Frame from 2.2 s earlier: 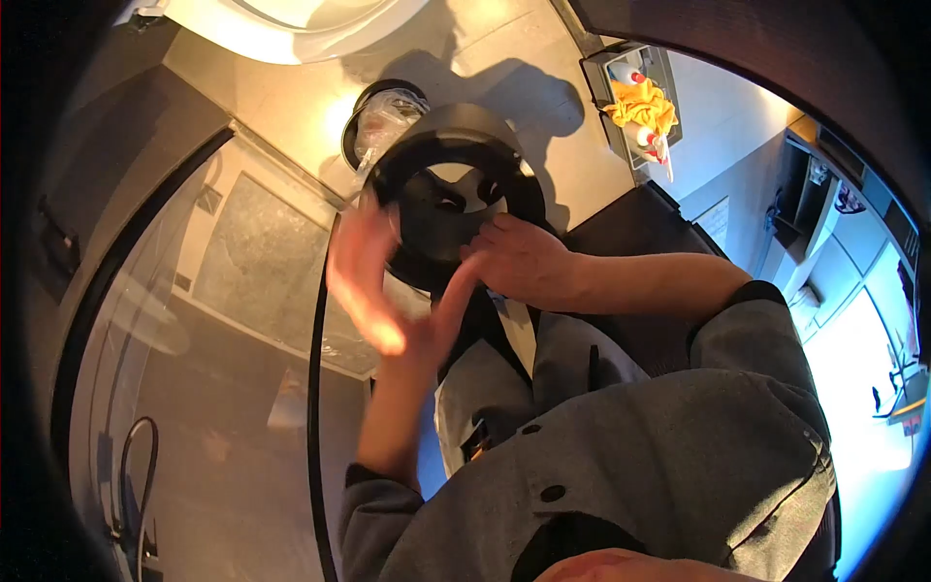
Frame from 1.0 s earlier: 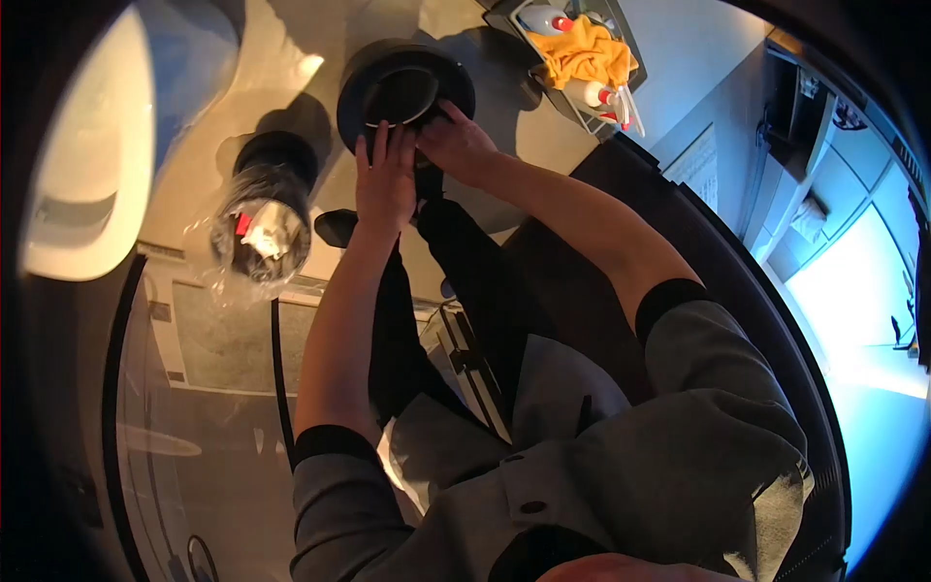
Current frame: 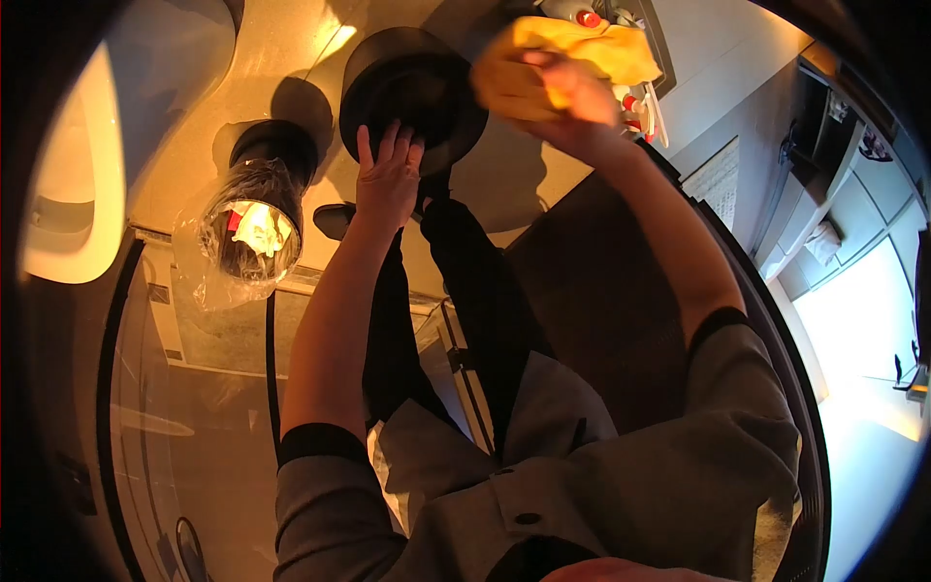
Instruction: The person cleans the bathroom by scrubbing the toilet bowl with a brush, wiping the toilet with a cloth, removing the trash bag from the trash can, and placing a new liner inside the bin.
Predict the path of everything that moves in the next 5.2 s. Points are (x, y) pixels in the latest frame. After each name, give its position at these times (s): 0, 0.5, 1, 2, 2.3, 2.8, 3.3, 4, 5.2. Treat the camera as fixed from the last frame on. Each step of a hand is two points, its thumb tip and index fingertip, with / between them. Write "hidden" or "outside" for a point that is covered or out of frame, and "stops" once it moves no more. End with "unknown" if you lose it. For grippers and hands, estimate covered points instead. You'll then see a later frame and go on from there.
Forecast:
filled plastic trash bag: (247, 233) (247, 233) (257, 213) (257, 309) (342, 399) (518, 208) (570, 166) stops
yellow cleaning cloth: (560, 64) (628, 149) (619, 39) stops
left hand: (409, 170)/(414, 138) (420, 180)/(423, 139) (232, 275)/(201, 288) (298, 387)/(289, 385) (324, 470)/(305, 455) (429, 490)/(425, 474) (468, 572)/(469, 566) outside outside
right hand: (523, 102)/(528, 79) (681, 185)/(683, 152) (583, 174)/(582, 128) (299, 362)/(279, 357) (431, 432)/(415, 430) (527, 247)/(531, 234) (629, 312)/(627, 295) (681, 486)/(679, 475) outside

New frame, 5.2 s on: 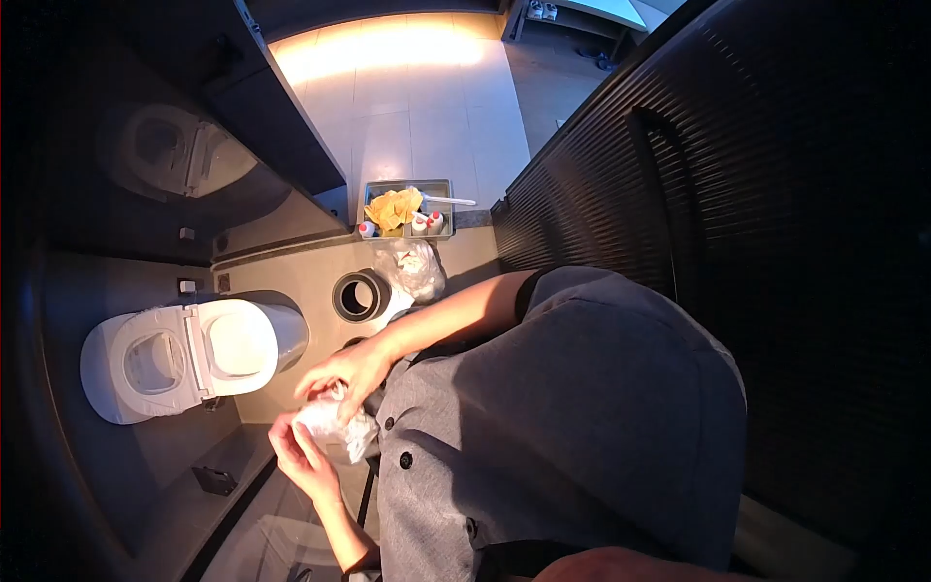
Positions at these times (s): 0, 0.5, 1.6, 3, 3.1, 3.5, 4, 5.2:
empty clear plastic bin liner: (336, 425) (286, 372) (253, 361) (233, 409) (231, 404) (237, 396) (238, 393) (264, 386)
left hand: (289, 428)/(290, 423) (235, 427)/(238, 417) (247, 421)/(236, 410) (179, 498)/(174, 490) (183, 505)/(178, 497) (192, 495)/(191, 488) (196, 496)/(192, 485) (211, 467)/(213, 466)
right hand: (336, 415)/(310, 394) (279, 329)/(272, 332) (198, 257)/(203, 274) (303, 261)/(298, 266) (301, 250)/(294, 258) (281, 255)/(288, 257) (294, 261)/(287, 272) (302, 189)/(300, 175)

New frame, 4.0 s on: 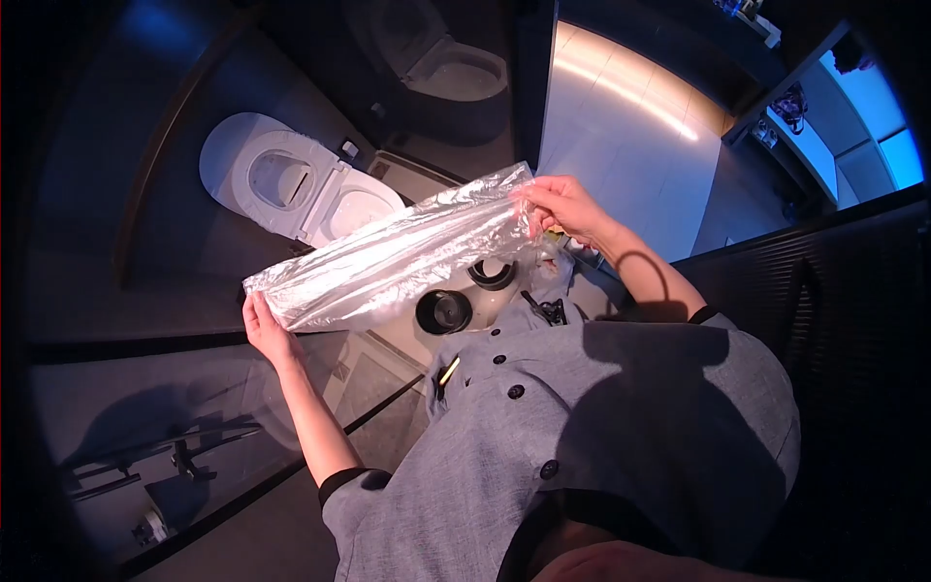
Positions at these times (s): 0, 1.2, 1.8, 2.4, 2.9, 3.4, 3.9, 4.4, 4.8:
empty clear plastic bin liner: (390, 250) (423, 262) (459, 257) (427, 231) (418, 230) (448, 279) (409, 322) (391, 318) (423, 324)
left hand: (255, 296)/(259, 287) (303, 285)/(305, 286) (422, 227)/(426, 224) (356, 205)/(342, 208) (409, 250)/(399, 234) (376, 314)/(379, 306) (347, 344)/(348, 340) (321, 360)/(313, 341) (366, 385)/(367, 368)
right hand: (527, 194)/(511, 197) (566, 150)/(565, 138) (481, 220)/(471, 217) (550, 190)/(544, 185) (458, 214)/(446, 210) (512, 257)/(515, 254) (481, 303)/(483, 301) (486, 269)/(491, 265) (500, 281)/(495, 278)

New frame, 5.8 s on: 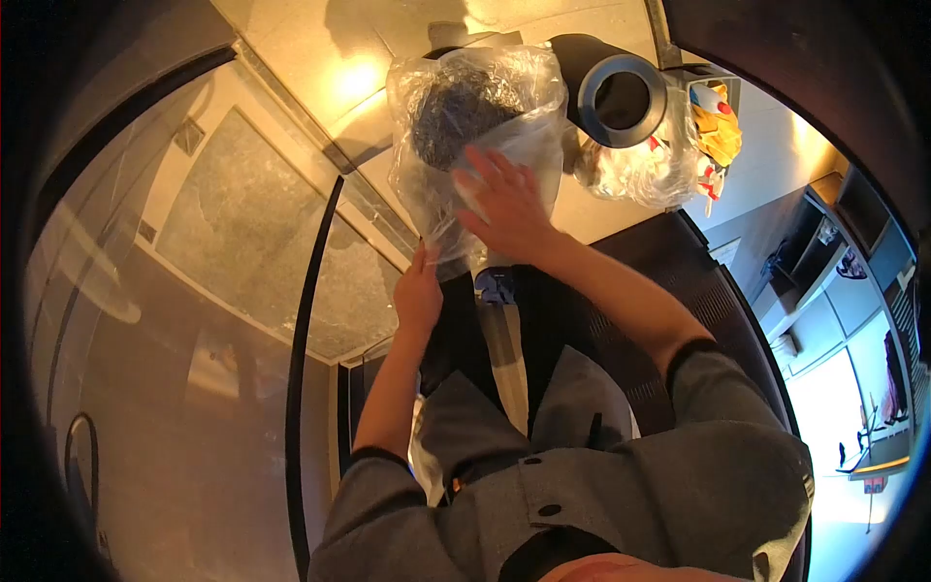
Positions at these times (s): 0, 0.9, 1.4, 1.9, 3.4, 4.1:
black cylindrical trash can cover: (611, 92) (611, 92) (611, 92) (611, 92) (432, 150) (443, 115)
empty clear plastic bin liner: (477, 138) (454, 145) (468, 130) (472, 123) (379, 86) (379, 86)
left hand: (426, 273)/(432, 245) (390, 152)/(390, 119) (377, 157)/(377, 133) (462, 163)/(458, 150) (464, 332)/(453, 315) (467, 343)/(466, 336)
right hand: (470, 207)/(471, 166) (488, 106)/(489, 101) (577, 142)/(562, 142) (585, 151)/(562, 145) (477, 232)/(466, 201) (493, 147)/(505, 145)

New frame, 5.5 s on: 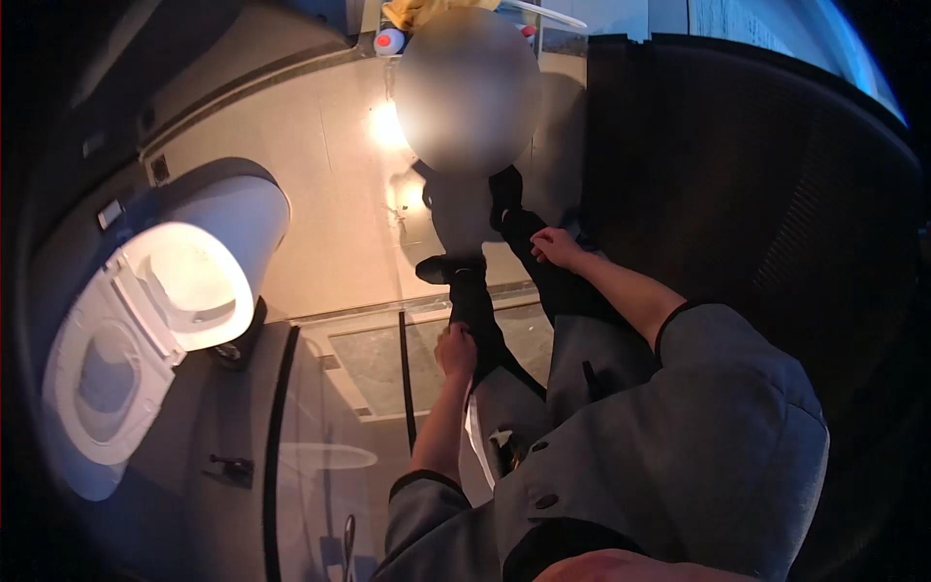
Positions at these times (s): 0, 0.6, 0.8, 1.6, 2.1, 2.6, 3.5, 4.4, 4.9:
filled plastic trash bag: (451, 100) (451, 100) (460, 95) (418, 138) (374, 173) (341, 128) (380, 91) (145, 414) (150, 407)
yellow cleaning cloth: (422, 12) (422, 12) (422, 12) (422, 12) outside outside outside hidden hidden
gray caddy with cleaning supplies: (444, 28) (444, 28) (444, 28) (457, 15) (489, 24) outside outside hidden (63, 175)
left hand: (465, 331)/(464, 329) (437, 108)/(445, 125) (451, 89)/(452, 105) (424, 180)/(428, 184) (398, 234)/(401, 227) (326, 221)/(321, 222) (354, 163)/(339, 151) (244, 499)/(237, 489) (178, 460)/(182, 450)
right hand: (533, 240)/(532, 242) (556, 243)/(548, 243) (548, 245)/(543, 245) (473, 7)/outside (490, 26)/(492, 6) outside outside unknown

